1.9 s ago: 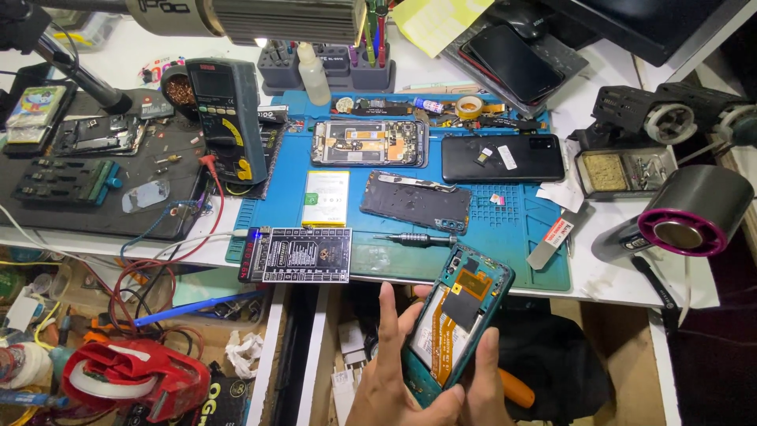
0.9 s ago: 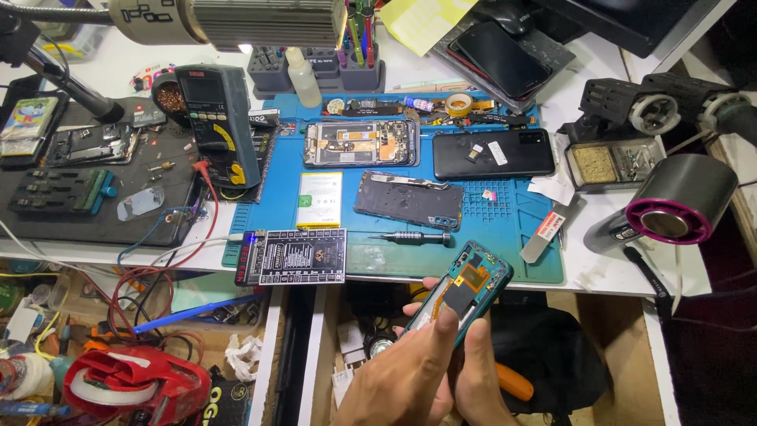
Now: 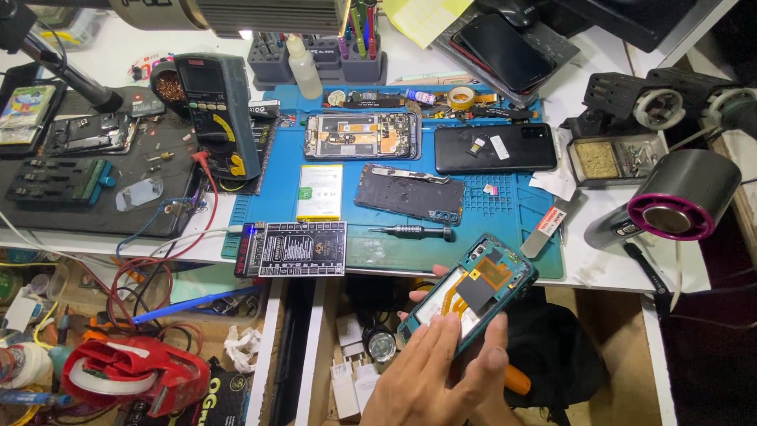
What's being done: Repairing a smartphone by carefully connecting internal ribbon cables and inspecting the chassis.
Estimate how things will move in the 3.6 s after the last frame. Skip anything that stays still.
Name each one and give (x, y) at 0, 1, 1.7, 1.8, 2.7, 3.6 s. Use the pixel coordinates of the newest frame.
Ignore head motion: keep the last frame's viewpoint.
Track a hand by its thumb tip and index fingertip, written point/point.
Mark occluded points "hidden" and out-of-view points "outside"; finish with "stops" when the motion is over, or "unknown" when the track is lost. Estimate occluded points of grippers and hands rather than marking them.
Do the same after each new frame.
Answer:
teal smartphone chassis with orange ribbon cables: (466, 305) (438, 347) (409, 324) (406, 311) (425, 318) (440, 304)
left hand: (483, 366)/(498, 351) (364, 379)/(414, 319) (359, 375)/(397, 229) (376, 369)/(382, 227) (427, 316)/(457, 300) (444, 310)/(462, 260)
right hand: (498, 305)/(444, 273) (445, 304)/(401, 319) (491, 283)/(405, 293) (482, 310)/(414, 274) (418, 327)/(447, 259) (418, 327)/(450, 260)

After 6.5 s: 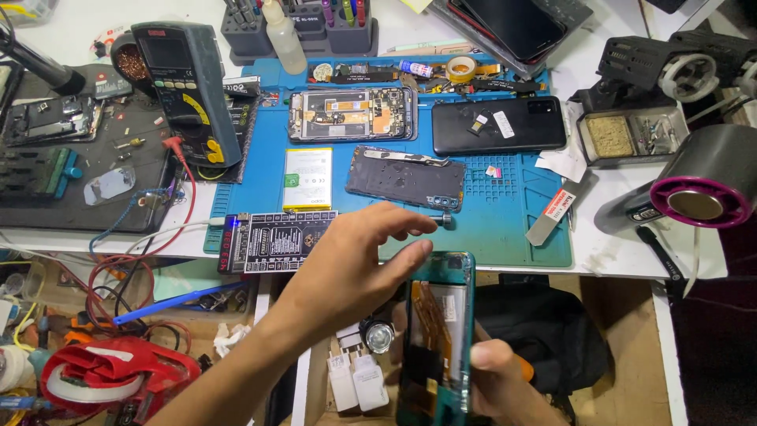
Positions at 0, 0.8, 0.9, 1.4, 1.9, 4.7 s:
teal smartphone chassis with orange ribbon cables: (438, 343) (451, 304) (454, 304) (461, 304) (483, 325) (427, 360)
left hand: (431, 251)/(438, 239) (449, 303)/(471, 280) (454, 307)/(479, 289) (449, 306)/(478, 282) (461, 346)/(505, 293) (401, 298)/(406, 296)
right hand: (455, 345)/(409, 303) (423, 326)/(474, 257) (409, 340)/(475, 258) (432, 318)/(479, 259) (466, 310)/(457, 285) (475, 368)/(387, 350)

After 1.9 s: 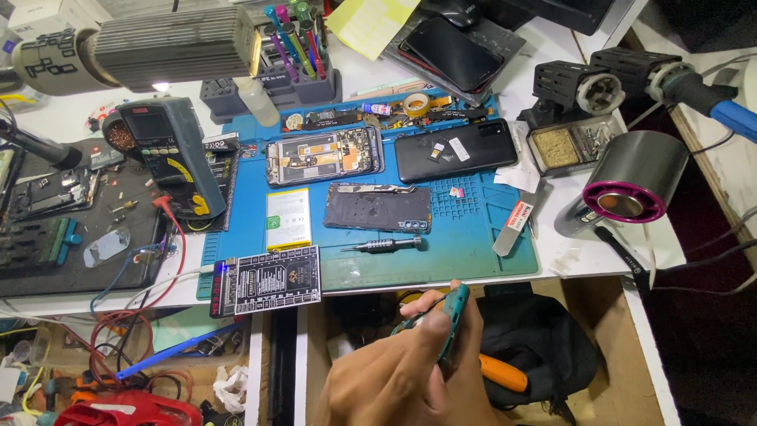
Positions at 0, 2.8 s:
teal smartphone chassis with orange ribbon cables: (442, 334) (394, 373)
left hand: (414, 354)/(435, 301) (366, 318)/(370, 315)
right hand: (436, 323)/(428, 300) (433, 374)/(363, 369)

